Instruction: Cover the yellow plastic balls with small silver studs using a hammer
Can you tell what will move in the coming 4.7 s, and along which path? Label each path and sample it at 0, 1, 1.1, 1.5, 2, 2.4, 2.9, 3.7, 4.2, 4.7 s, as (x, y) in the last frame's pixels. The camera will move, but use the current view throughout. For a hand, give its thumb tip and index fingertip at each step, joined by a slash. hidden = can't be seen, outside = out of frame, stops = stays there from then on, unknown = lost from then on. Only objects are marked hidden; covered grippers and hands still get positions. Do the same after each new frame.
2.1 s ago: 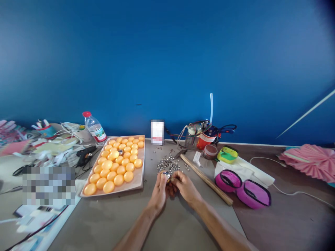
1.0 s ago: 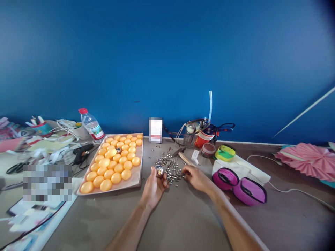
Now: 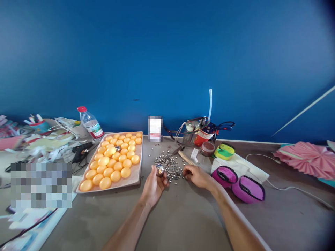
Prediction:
left hand: (154, 165)/(161, 173) (158, 166)/(167, 175) (159, 166)/(168, 174) (162, 169)/(170, 175) (162, 169)/(169, 173) (163, 170)/(167, 173) (163, 171)/(166, 173) (158, 166)/(164, 174) (156, 165)/(162, 171) (157, 165)/(162, 171)
right hand: (188, 177)/(183, 177) (169, 174)/(170, 175) (168, 175)/(169, 177) (168, 175)/(170, 176) (169, 176)/(170, 177) (169, 176)/(169, 178) (168, 176)/(171, 178) (179, 167)/(177, 168) (184, 172)/(178, 171) (180, 171)/(178, 174)

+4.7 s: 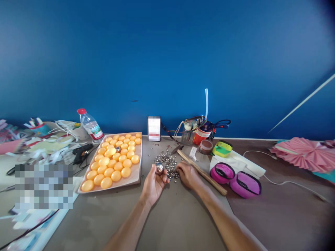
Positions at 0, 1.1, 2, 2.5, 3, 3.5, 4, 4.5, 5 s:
left hand: (157, 164)/(162, 170) (160, 166)/(163, 164) (164, 169)/(164, 164) (165, 170)/(165, 166) (162, 168)/(164, 172) (160, 167)/(162, 166) (161, 168)/(162, 160) stops
right hand: (179, 169)/(177, 172) (168, 172)/(169, 174) (168, 172)/(170, 175) (168, 172)/(171, 174) (177, 163)/(179, 164) (176, 165)/(176, 164) (172, 169)/(171, 168) (174, 169)/(172, 167) (178, 166)/(176, 164)

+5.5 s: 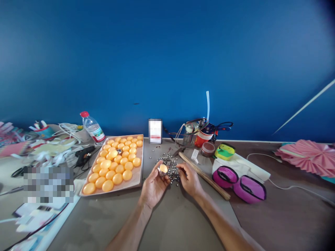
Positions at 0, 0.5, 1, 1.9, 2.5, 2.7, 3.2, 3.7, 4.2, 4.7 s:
yellow plastic ball partly covered with silver studs: (163, 170) (158, 172) (154, 173) (160, 176) (163, 176) (164, 176) (166, 175) (167, 176) (167, 177) (161, 173)
left hand: (159, 170)/(160, 161) (152, 166)/(161, 166) (148, 166)/(157, 168) (154, 167)/(163, 170) (159, 168)/(165, 166) (160, 169)/(165, 168) (162, 170)/(167, 170) (164, 171)/(168, 170) (164, 171)/(169, 170) (156, 167)/(162, 165)
right hand: (180, 170)/(176, 168) (181, 169)/(177, 167) (184, 169)/(180, 168) (183, 169)/(183, 170) (174, 172)/(174, 173) (172, 173)/(174, 175) (171, 174)/(172, 176) (171, 175)/(173, 177) (171, 174)/(174, 175) (184, 170)/(179, 169)

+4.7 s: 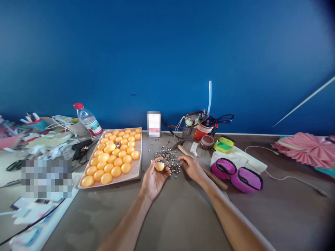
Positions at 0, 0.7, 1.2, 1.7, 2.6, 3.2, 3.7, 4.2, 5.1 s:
yellow plastic ball partly covered with silver studs: (160, 166) (160, 166) (163, 165) (166, 166) (168, 169) (167, 167) (167, 168) (167, 169) (167, 160)
left hand: (155, 160)/(161, 158) (158, 161)/(162, 158) (162, 165)/(163, 156) (166, 168)/(165, 159) (171, 170)/(168, 161) stops
right hand: (182, 162)/(178, 161) (181, 160)/(180, 162) (176, 163)/(176, 162) (171, 165)/(173, 167) (172, 167)/(176, 167) (172, 165)/(174, 167) (172, 166)/(175, 168) (171, 166)/(174, 168) (183, 166)/(177, 165)

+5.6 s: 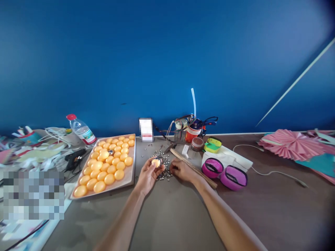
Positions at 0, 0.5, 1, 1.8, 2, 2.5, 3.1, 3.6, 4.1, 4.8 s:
left hand: (155, 162)/(156, 158) (154, 160)/(156, 157) (154, 161)/(156, 157) (156, 162)/(157, 157) (156, 162)/(157, 158) (156, 163)/(158, 158) (156, 162)/(158, 158) (160, 165)/(158, 157) (162, 166)/(160, 157) (163, 168)/(161, 160)
right hand: (172, 170)/(170, 172) (170, 170)/(166, 170) (168, 169)/(164, 167) (171, 163)/(170, 164) (172, 164)/(171, 164) (172, 162)/(172, 161) (168, 162)/(170, 164) (167, 161)/(169, 163) (165, 163)/(167, 165) (165, 164)/(167, 166)

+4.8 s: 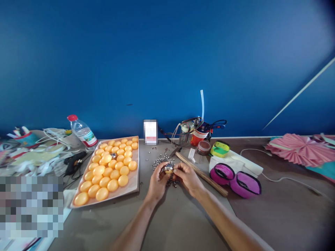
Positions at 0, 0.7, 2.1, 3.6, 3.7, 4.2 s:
yellow plastic ball partly covered with silver studs: (169, 170) (164, 165) (153, 165) stops
hammer with wooden handle: (199, 172) (199, 173) (187, 173) (187, 175) (188, 172) (185, 177)
left hand: (170, 173)/(168, 164) (164, 168)/(161, 159) (158, 166)/(153, 159) (159, 166)/(153, 160) (158, 165)/(153, 159) (146, 162)/(154, 160)
right hand: (173, 170)/(175, 171) (186, 165)/(184, 160) (179, 169)/(178, 170) (178, 168)/(177, 170) (180, 166)/(178, 168) (176, 170)/(175, 172)

